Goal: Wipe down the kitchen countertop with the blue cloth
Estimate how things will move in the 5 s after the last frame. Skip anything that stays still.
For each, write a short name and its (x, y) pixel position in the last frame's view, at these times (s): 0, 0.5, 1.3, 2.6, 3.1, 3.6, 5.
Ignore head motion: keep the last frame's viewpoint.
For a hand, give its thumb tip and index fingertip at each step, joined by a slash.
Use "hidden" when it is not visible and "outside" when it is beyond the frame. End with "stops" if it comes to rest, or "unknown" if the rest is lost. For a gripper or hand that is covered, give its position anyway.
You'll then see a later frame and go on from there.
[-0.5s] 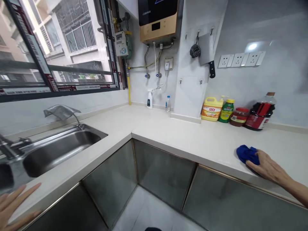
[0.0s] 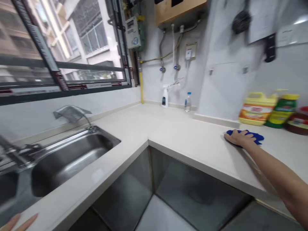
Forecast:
blue cloth: (244, 137) (135, 133) (118, 157) outside (122, 141) (196, 132) outside
right hand: (222, 133)/(232, 133) (125, 140)/(130, 133) (114, 169)/(115, 155) outside (124, 144)/(124, 140) (193, 137)/(195, 133) outside

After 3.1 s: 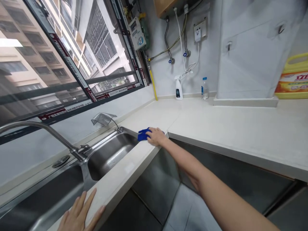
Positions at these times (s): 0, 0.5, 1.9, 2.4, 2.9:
blue cloth: (146, 135) (220, 118) outside (120, 182) (138, 152)
right hand: (147, 137)/(147, 133) (216, 123)/(219, 119) outside unknown

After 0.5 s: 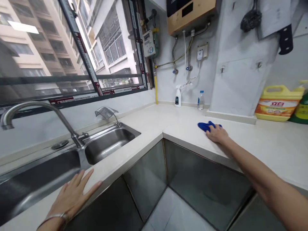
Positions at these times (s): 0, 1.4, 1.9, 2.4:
blue cloth: (209, 127) (85, 205) (116, 167) (135, 145)
right hand: (205, 131)/(208, 129) outside/(36, 217) unknown

